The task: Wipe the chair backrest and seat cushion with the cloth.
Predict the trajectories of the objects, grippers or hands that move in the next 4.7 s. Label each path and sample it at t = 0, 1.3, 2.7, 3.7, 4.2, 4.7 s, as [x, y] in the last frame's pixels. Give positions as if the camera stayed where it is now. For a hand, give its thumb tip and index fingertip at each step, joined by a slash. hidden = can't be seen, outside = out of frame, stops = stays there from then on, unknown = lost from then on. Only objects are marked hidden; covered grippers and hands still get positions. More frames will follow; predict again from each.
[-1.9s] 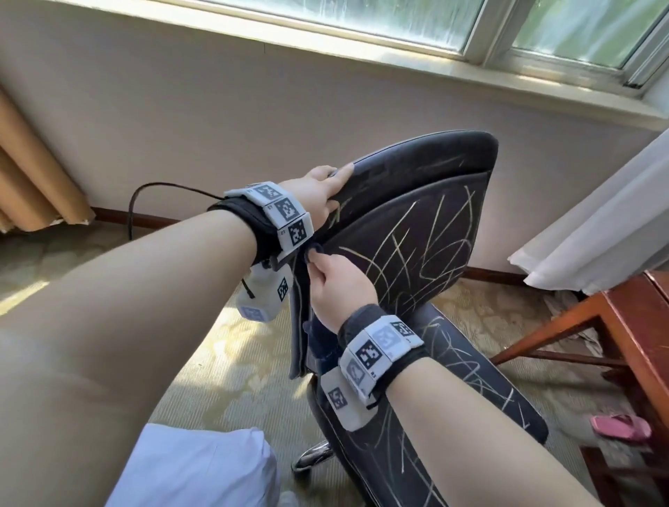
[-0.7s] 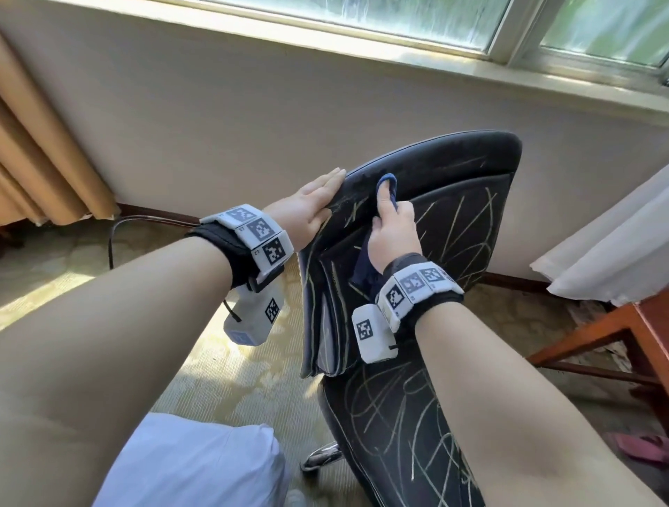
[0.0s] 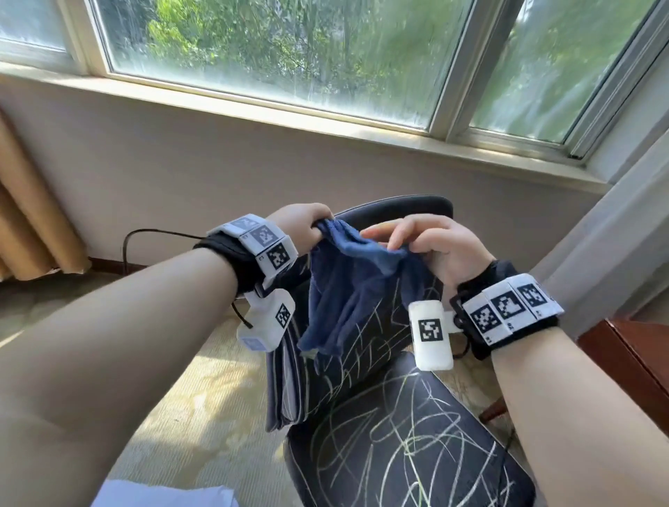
dark blue cloth: [350, 277] [332, 253] [333, 267] [334, 254] [348, 235] [393, 225]
black swivel chair with scribble marks: [371, 350] [337, 316] [359, 319] [341, 317] [383, 300] [400, 296]
left hand: [319, 226]/[332, 224] [292, 251]/[298, 227] [289, 243]/[296, 234] [297, 224]/[301, 233] [321, 221]/[316, 214] [331, 220]/[342, 200]
right hand: [405, 245]/[389, 239] [330, 247]/[346, 213] [303, 284]/[298, 251] [347, 245]/[340, 217] [350, 249]/[360, 217] [410, 241]/[398, 208]

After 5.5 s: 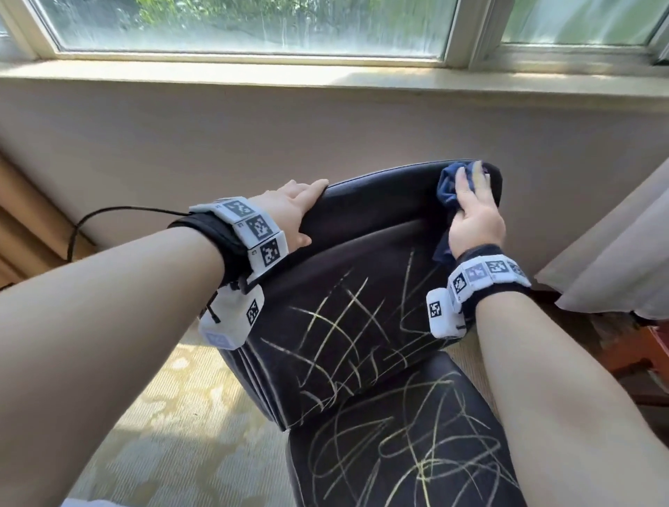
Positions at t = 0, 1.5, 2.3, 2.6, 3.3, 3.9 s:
dark blue cloth: [447, 197] [447, 199] [458, 204] [437, 219] [195, 298] [198, 320]
black swivel chair with scribble marks: [371, 329] [384, 320] [372, 326] [356, 338] [284, 367] [255, 424]
left hand: [309, 236]/[324, 177] [329, 227]/[344, 164] [329, 228]/[347, 167] [323, 228]/[330, 168] [166, 293]/[197, 273] [169, 304]/[196, 304]
right hand: [470, 209]/[464, 169] [457, 201]/[457, 162] [472, 206]/[486, 169] [455, 201]/[471, 169] [203, 316]/[192, 273] [206, 320]/[203, 270]

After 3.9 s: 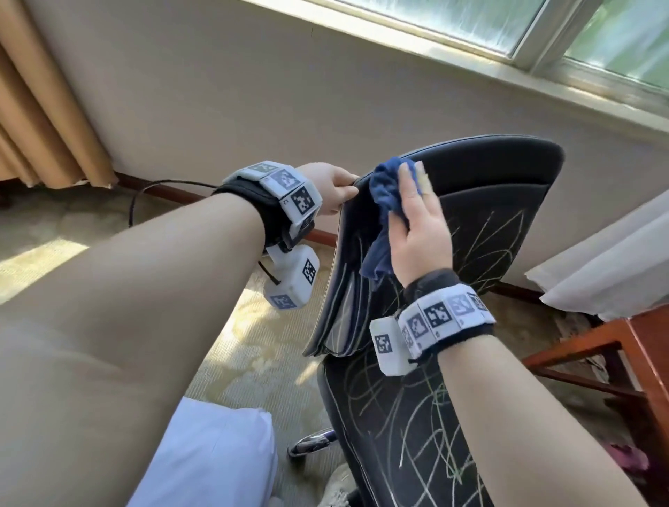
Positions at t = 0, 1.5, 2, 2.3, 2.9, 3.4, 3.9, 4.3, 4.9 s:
dark blue cloth: [384, 209] outside outside outside outside outside outside outside outside
black swivel chair with scribble marks: [408, 298] outside outside outside outside outside outside outside outside
left hand: [354, 194]/[365, 201] outside outside outside outside/[506, 490] outside outside outside outside/[348, 486]
right hand: [393, 209]/[404, 168] outside outside outside outside outside outside outside outside

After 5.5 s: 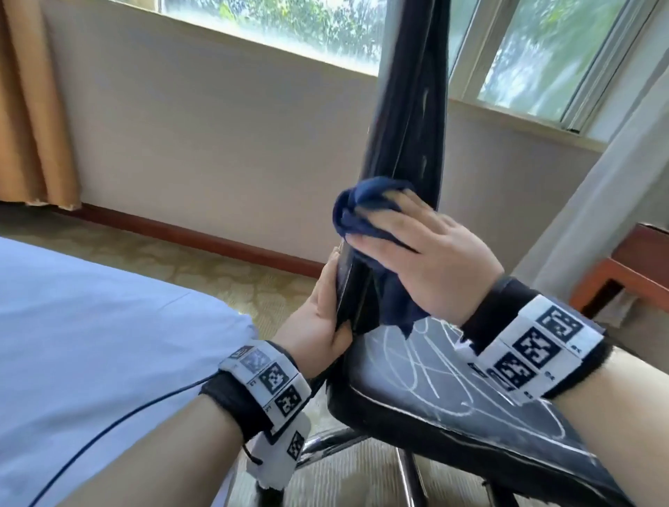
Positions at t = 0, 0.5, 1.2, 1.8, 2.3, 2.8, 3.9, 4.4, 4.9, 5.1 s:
dark blue cloth: [374, 225] [385, 292] [421, 370] [453, 418] outside outside outside [388, 498] outside outside
black swivel chair with scribble marks: [382, 293] [392, 320] [427, 330] [470, 367] [470, 391] [448, 400] [447, 405] [448, 405] [445, 408] [463, 402]
left hand: [350, 323]/[336, 250] [368, 360]/[354, 269] [350, 381]/[386, 304] [391, 407]/[436, 343] [398, 406]/[436, 344] [398, 400]/[428, 338] [397, 398]/[420, 336] [401, 400]/[420, 337] [399, 404]/[422, 339] [405, 409]/[428, 339]
right hand: [388, 240]/[354, 226] [406, 308]/[365, 292] [436, 379]/[422, 341] [458, 428]/[463, 386] outside/[444, 459] outside/[389, 482] outside/[408, 491] outside/[404, 462] outside/[379, 501] outside/[405, 505]

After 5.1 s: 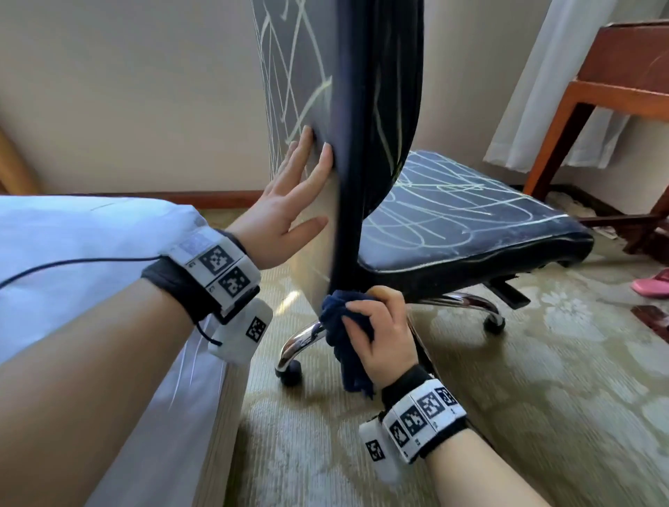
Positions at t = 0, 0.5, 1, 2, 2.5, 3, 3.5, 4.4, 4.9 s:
dark blue cloth: [343, 335] [439, 51] outside outside [315, 34] [318, 106] [330, 152] [310, 220] [276, 261]
black swivel chair with scribble marks: [376, 193] [384, 130] [394, 13] [327, 60] [324, 59] [330, 43] [322, 82] [313, 119] [304, 138]
left hand: [326, 217]/[328, 142] [398, 51]/outside outside outside outside outside [289, 33]/[297, 47] [263, 88]/[213, 9] [263, 90]/[211, 26]
right hand: [350, 316]/[353, 302] outside outside outside [324, 81]/[317, 56] [328, 138]/[315, 122] [328, 123]/[323, 125] [310, 192]/[310, 190] [287, 229]/[286, 222]

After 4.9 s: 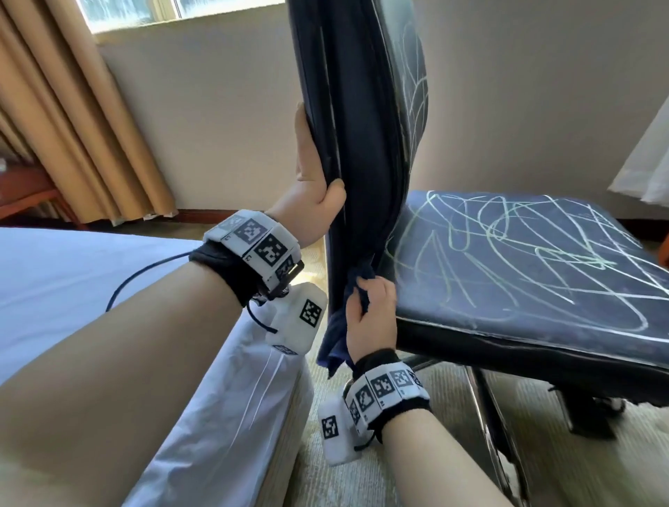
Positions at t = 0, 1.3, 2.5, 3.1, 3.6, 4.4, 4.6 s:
dark blue cloth: [341, 322] [341, 334] [352, 365] [370, 140] [333, 212] [341, 266] [355, 156]
black swivel chair with scribble marks: [376, 214] [371, 231] [373, 235] [361, 232] [348, 193] [356, 188] [346, 210]
left hand: [340, 174]/[299, 119] [329, 303]/[328, 229] [336, 306]/[335, 231] [326, 212]/[293, 135] [305, 196]/[315, 93] [300, 201]/[309, 97] [307, 198]/[305, 96]
right hand: [354, 292]/[354, 283] [353, 298]/[355, 294] [350, 327]/[349, 317] [376, 79]/[380, 49] [320, 142]/[319, 133] [334, 242]/[332, 242] [357, 88]/[357, 76]

